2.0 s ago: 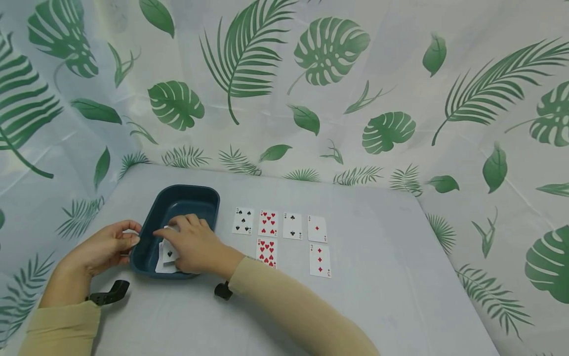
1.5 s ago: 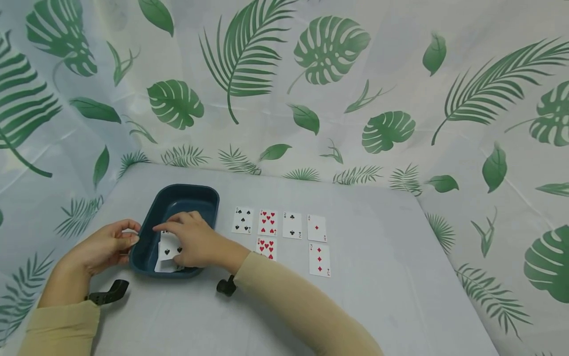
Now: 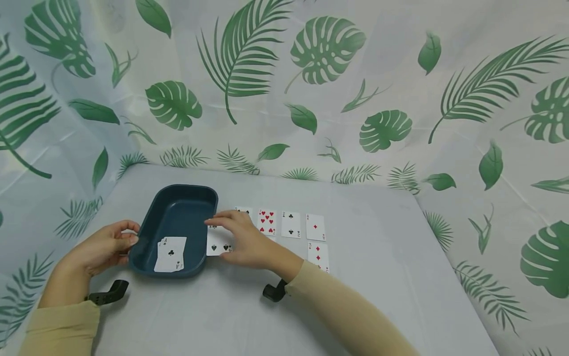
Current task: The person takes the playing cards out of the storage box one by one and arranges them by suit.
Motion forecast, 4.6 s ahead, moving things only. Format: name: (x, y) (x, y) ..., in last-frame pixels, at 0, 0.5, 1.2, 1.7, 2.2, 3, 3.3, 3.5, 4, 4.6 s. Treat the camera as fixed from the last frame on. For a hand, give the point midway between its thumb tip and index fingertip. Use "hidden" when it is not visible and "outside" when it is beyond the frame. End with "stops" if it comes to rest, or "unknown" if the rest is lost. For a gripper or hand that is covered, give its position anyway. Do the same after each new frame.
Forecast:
four of spades card: (220, 240) (238, 246) (236, 251) (236, 250) (236, 245) stops
right hand: (224, 238) (243, 241) (241, 246) (240, 244) (229, 240) (183, 241) (173, 243) (168, 244) (166, 251) (171, 252)

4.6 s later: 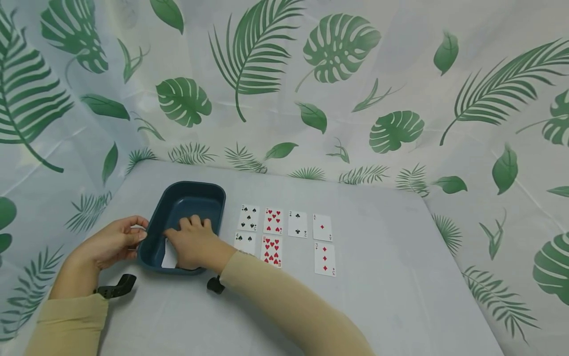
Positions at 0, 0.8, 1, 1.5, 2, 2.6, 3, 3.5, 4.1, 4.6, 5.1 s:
ace of clubs card: (173, 251) (173, 249) (171, 245) (172, 242) (185, 239) (206, 238) (222, 241) (243, 244) (273, 245) (293, 247) (299, 252)
right hand: (179, 249) (178, 244) (175, 243) (176, 243) (192, 237) (212, 238) (229, 241) (251, 243) (281, 244) (300, 246) (306, 251)

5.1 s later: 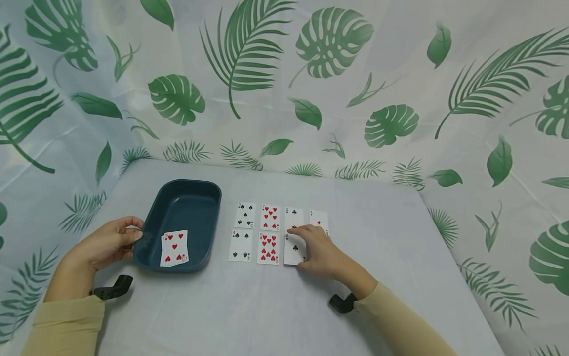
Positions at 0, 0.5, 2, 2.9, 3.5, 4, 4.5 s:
right hand: (303, 248) (303, 248) (231, 246) (179, 241) (173, 243) (176, 247) (178, 246)

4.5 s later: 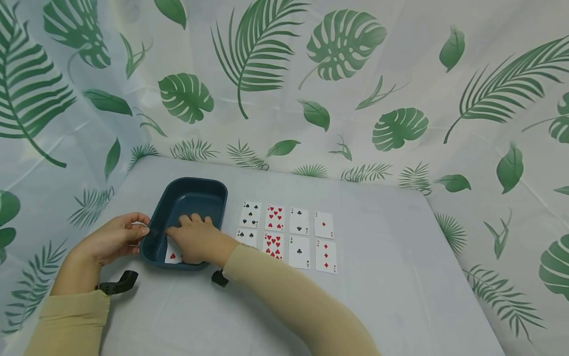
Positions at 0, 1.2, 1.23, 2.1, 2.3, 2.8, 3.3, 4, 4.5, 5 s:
five of hearts card: (177, 248) (180, 240) (180, 240) (200, 241) (210, 243) (237, 254) (260, 267) (271, 285) (271, 285) (270, 292)
right hand: (184, 243) (188, 238) (188, 238) (208, 239) (217, 242) (245, 252) (267, 264) (278, 282) (277, 276) (267, 264)

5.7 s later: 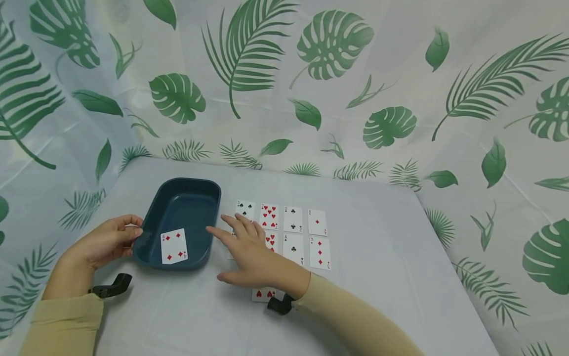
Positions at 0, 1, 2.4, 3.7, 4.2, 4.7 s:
four of diamonds card: (173, 246) (173, 246) (171, 249) (166, 244) (171, 242) (184, 236)
right hand: (223, 251) (177, 237) (175, 246) (169, 242) (174, 239) (189, 232)

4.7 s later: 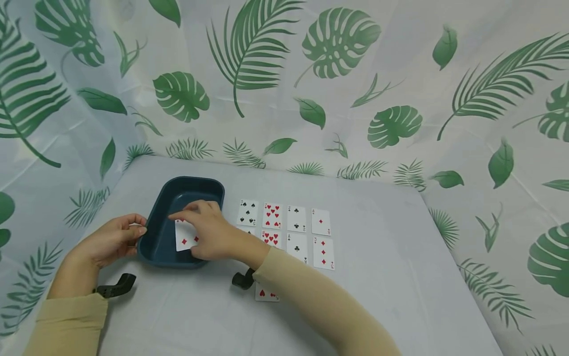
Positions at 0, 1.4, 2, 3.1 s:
four of diamonds card: (188, 235) (264, 258) (302, 269) (329, 290)
right hand: (193, 231) (269, 257) (307, 266) (333, 286)

